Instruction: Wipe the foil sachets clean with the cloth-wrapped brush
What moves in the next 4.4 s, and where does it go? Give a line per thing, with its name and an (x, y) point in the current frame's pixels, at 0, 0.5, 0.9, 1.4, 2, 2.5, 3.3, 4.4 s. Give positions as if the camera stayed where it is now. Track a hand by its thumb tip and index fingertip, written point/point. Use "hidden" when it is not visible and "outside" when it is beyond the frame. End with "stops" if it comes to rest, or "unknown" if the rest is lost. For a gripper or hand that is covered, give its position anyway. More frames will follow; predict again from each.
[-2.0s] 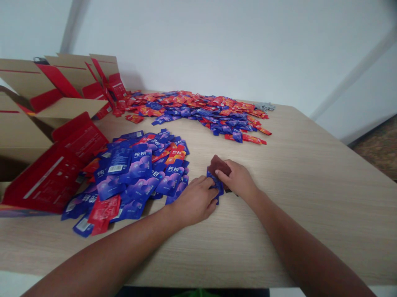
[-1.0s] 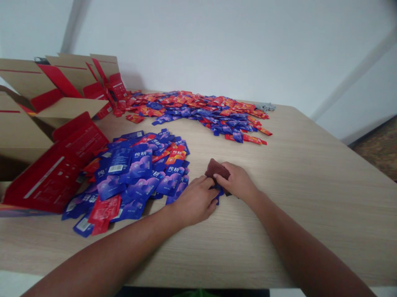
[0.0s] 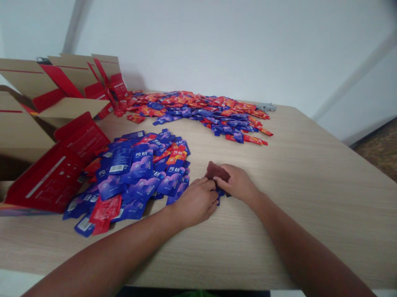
brush wrapped in brown cloth: (218, 173) (224, 167) (223, 168) (222, 171) (222, 171) (228, 166) (219, 175) (217, 175)
purple foil sachet: (220, 192) (218, 184) (218, 184) (217, 189) (217, 186) (209, 174) (218, 192) hidden
left hand: (219, 202)/(216, 203) (224, 210)/(222, 189) (220, 202)/(222, 183) (225, 209)/(223, 183) (220, 199)/(221, 182) (202, 182)/(211, 167) (216, 199)/(215, 197) (216, 201)/(214, 201)
right hand: (216, 178)/(215, 171) (222, 169)/(224, 165) (221, 170)/(222, 166) (219, 175)/(220, 170) (219, 174)/(221, 172) (226, 164)/(228, 164) (217, 179)/(216, 174) (216, 180)/(215, 175)

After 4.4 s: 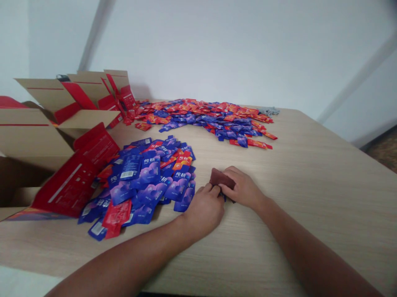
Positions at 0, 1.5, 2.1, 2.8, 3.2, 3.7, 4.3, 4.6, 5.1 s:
brush wrapped in brown cloth: (222, 180) (219, 170) (216, 175) (215, 176) (221, 168) (216, 176) (218, 175) stops
purple foil sachet: hidden (215, 182) hidden hidden (217, 181) (219, 185) (222, 190) hidden hidden
left hand: (222, 205)/(220, 206) (221, 201)/(220, 200) (221, 201)/(219, 198) (221, 201)/(220, 198) (221, 201)/(219, 201) (221, 201)/(220, 198) stops
right hand: (222, 184)/(221, 179) (218, 173)/(219, 166) (218, 177)/(211, 167) (217, 180)/(209, 169) (222, 172)/(218, 160) (218, 180)/(209, 169) (219, 178)/(212, 167) stops

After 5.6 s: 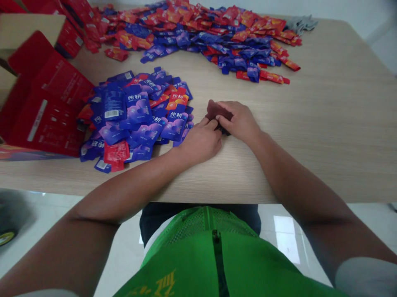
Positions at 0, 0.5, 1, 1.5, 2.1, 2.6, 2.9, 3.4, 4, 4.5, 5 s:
brush wrapped in brown cloth: (220, 112) (219, 113) (221, 110) (224, 107) (224, 106) (220, 111) (225, 106) (219, 112) (219, 113) (222, 109) (223, 108)
purple foil sachet: hidden hidden (221, 128) (216, 120) (216, 120) (221, 130) (216, 120) (219, 129) (218, 125) (216, 122) (217, 121)
right hand: (217, 117)/(213, 105) (218, 120)/(211, 106) (219, 116)/(215, 104) (220, 111)/(220, 101) (221, 110)/(221, 103) (218, 117)/(216, 107) (222, 109)/(223, 103) (218, 117)/(215, 107) (218, 119)/(215, 108) (221, 115)/(219, 104) (222, 113)/(221, 105)

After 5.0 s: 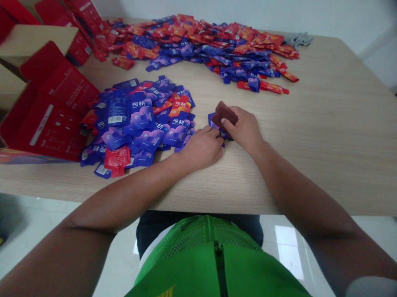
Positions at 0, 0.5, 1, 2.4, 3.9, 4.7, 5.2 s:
brush wrapped in brown cloth: (225, 116) (226, 118) (231, 114) (235, 112) (226, 118) (226, 118) (221, 122)
purple foil sachet: (219, 129) (223, 141) (216, 127) (224, 137) (219, 135) (220, 134) (219, 140)
left hand: (222, 148)/(219, 146) (216, 144)/(223, 142) (216, 143)/(221, 131) (214, 140)/(217, 132) (223, 145)/(215, 137) stops
right hand: (224, 121)/(223, 113) (224, 122)/(223, 116) (228, 116)/(229, 114) (236, 112)/(238, 116) (223, 121)/(223, 115) (224, 122)/(224, 113) (219, 128)/(215, 117)

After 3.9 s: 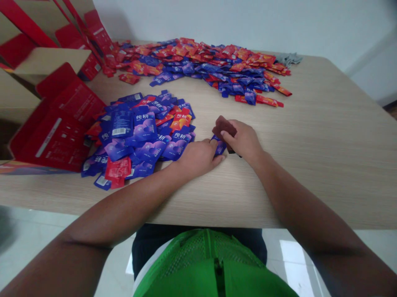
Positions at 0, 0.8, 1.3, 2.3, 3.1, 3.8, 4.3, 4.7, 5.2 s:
right hand: (223, 133)/(222, 126) (223, 133)/(223, 125) (218, 139)/(214, 129) (222, 134)/(221, 127) (219, 137)/(217, 128) (218, 139)/(215, 129) (223, 133)/(223, 126) (217, 139)/(214, 130) (225, 132)/(224, 126)

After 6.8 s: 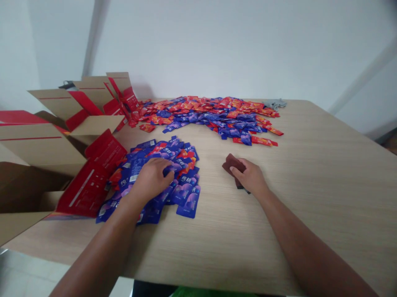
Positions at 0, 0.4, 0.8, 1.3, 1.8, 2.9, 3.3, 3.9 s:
brush wrapped in brown cloth: (235, 167) (233, 167) (230, 168) (232, 179) (239, 185) (240, 204) (236, 202) (256, 225)
red-orange foil sachet: (264, 142) (264, 142) (264, 142) (264, 142) (264, 140) (234, 174) (235, 176) (230, 185)
left hand: (172, 170)/(175, 165) (179, 164)/(179, 162) (215, 171)/(222, 162) (227, 192)/(231, 168) (228, 195)/(231, 174) (219, 201)/(227, 197) (219, 181)/(228, 179) (230, 211)/(233, 204)
right hand: (233, 168)/(232, 163) (232, 168)/(231, 162) (228, 170)/(227, 163) (232, 170)/(223, 169) (255, 144)/(258, 136) (237, 183)/(230, 173) (233, 200)/(232, 178) (265, 238)/(247, 215)

